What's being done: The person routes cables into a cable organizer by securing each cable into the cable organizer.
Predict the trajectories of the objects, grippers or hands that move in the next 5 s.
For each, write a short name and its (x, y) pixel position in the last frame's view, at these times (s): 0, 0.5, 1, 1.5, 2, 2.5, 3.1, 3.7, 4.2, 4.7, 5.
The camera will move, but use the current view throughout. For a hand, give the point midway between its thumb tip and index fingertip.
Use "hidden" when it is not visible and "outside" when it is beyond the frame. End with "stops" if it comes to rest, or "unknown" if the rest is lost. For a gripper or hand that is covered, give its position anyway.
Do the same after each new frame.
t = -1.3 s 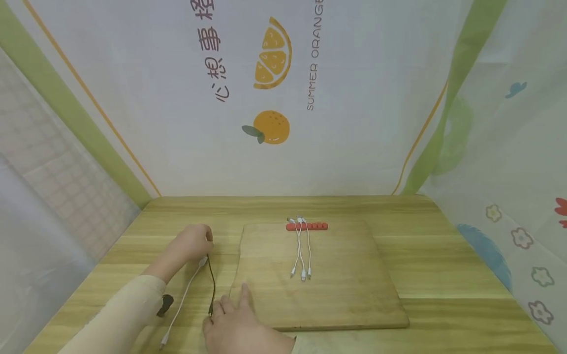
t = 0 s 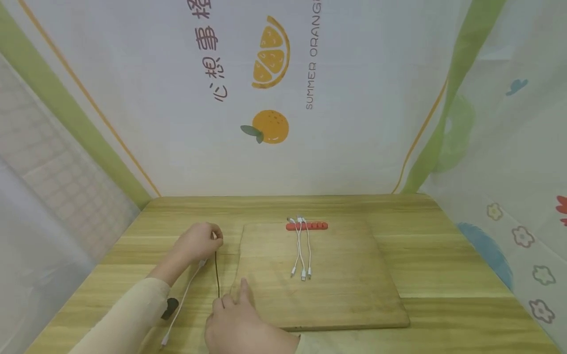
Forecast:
short black USB cable: (217, 274) (223, 273) (233, 272) (250, 268) (265, 264) (293, 257) (315, 248) stops
left hand: (217, 242) (226, 242) (239, 244) (256, 241) (267, 239) (294, 234) (316, 224) (312, 218) (313, 220) (309, 217) (308, 218)
right hand: (206, 348) (206, 346) (214, 346) (235, 339) (263, 331) (290, 320) (308, 298) (312, 285) (312, 285) stops

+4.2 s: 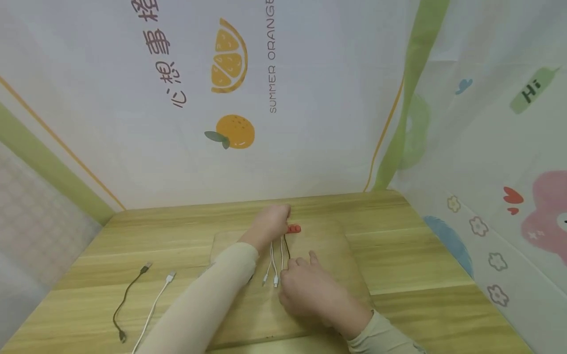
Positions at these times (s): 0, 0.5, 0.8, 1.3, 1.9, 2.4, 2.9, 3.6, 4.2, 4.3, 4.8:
left hand: (286, 224) (281, 221) (281, 221) (283, 222) (288, 227) (285, 227) (282, 226) (274, 224) (240, 226) (232, 226) (214, 236)
right hand: (283, 291) (281, 288) (283, 286) (288, 290) (288, 291) (287, 291) (289, 291) (283, 283) (265, 296) (257, 300) (222, 309)

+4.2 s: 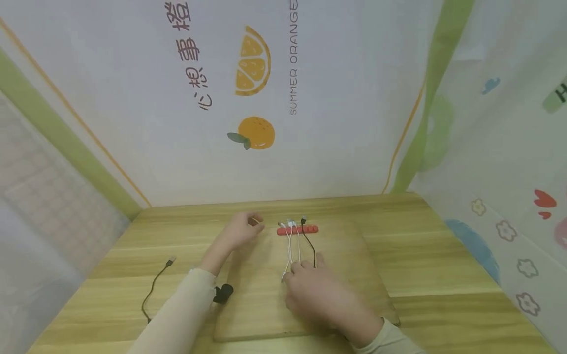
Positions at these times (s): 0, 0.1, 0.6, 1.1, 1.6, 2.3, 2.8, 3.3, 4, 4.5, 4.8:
left hand: (260, 224) (252, 224) (235, 233) (238, 234) (231, 235) (221, 236) (220, 235) (225, 240) (235, 238) (239, 242) (240, 239)
right hand: (285, 292) (277, 296) (243, 302) (232, 303) (227, 303) (215, 306) (211, 307) (212, 306) (214, 307) (218, 298) (222, 295)

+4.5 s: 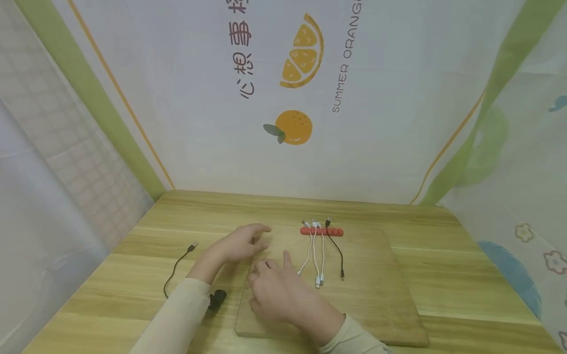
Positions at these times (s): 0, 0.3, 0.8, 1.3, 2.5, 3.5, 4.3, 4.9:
short white USB cable: hidden hidden hidden (187, 313) (221, 292) (221, 292) (252, 260) (288, 244)
left hand: (265, 238) (266, 235) (264, 234) (226, 246) (220, 266) (216, 260) (238, 239) (276, 215)
right hand: (245, 292) (249, 290) (252, 291) (234, 304) outside outside (244, 299) (285, 291)

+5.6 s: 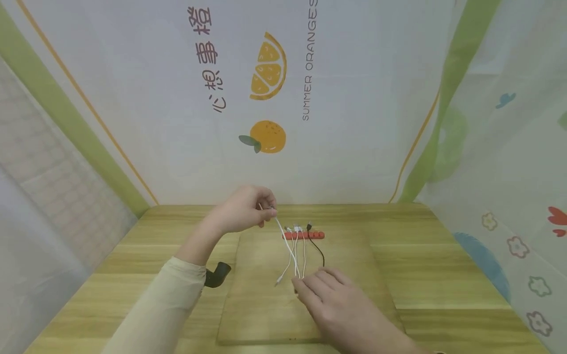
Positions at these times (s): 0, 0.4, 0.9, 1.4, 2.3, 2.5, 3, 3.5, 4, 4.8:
short white USB cable: (288, 244) (295, 245) (321, 243) (328, 250) (321, 253) (321, 253) (322, 248) (323, 249) (320, 255) (317, 251)
left hand: (271, 214) (288, 219) (313, 217) (317, 224) (315, 234) (315, 234) (309, 227) (306, 228) (315, 232) (306, 233)
right hand: (297, 288) (302, 280) (307, 279) (333, 282) (335, 276) (333, 276) (335, 273) (334, 270) (330, 281) (323, 285)

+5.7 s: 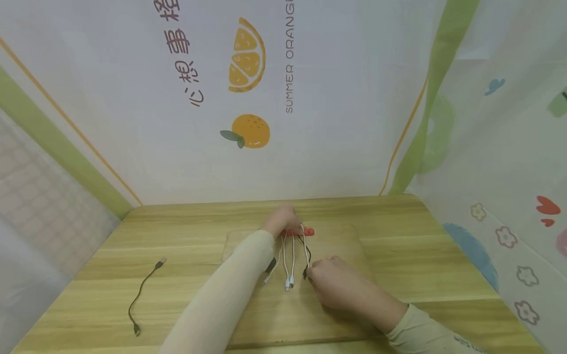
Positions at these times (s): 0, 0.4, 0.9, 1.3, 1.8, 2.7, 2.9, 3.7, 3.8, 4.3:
short black USB cable: (309, 252) (309, 252) (309, 252) (307, 248) (299, 251) stops
short black USB cable: (139, 294) (139, 294) (139, 294) (139, 294) (139, 294) (129, 293) (130, 293) (151, 305) (157, 304) (179, 291)
left hand: (295, 230) (296, 234) (295, 233) (295, 232) (288, 230) (167, 245) (160, 252) (155, 284) (161, 286) (186, 264)
right hand: (308, 282) (315, 285) (318, 281) (307, 279) (295, 286) (225, 297) (197, 314) outside outside outside

